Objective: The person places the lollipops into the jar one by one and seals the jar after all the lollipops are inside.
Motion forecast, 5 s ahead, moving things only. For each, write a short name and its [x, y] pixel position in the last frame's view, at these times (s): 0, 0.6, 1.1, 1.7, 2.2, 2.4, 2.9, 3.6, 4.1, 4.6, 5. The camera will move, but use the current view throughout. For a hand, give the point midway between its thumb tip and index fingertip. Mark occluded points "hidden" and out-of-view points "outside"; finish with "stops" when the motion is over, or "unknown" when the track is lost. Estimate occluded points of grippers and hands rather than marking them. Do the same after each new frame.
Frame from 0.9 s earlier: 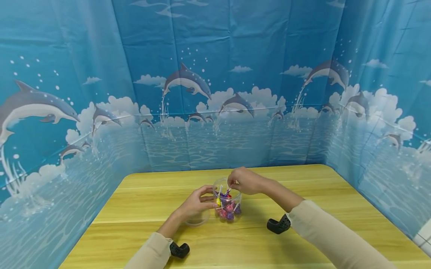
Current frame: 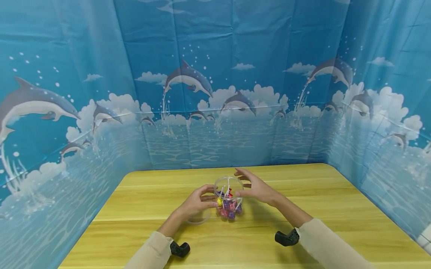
clear round plastic jar lid: [198, 217] [198, 217] [198, 217] [197, 212] [196, 211] [197, 210] [200, 200] [200, 184] [209, 177] [219, 177] [224, 178]
left hand: [225, 195] [224, 194] [206, 189] [200, 209] [200, 210] [201, 208] [204, 197] [206, 179] [216, 172] [231, 172] [234, 173]
right hand: [240, 178] [236, 190] [237, 190] stops

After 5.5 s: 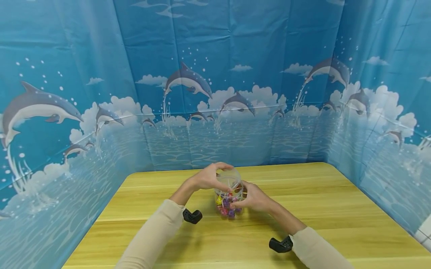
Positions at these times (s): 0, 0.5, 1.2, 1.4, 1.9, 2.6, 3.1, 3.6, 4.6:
left hand: [240, 178] [243, 182] [244, 184] [242, 184] [234, 181] [231, 181] stops

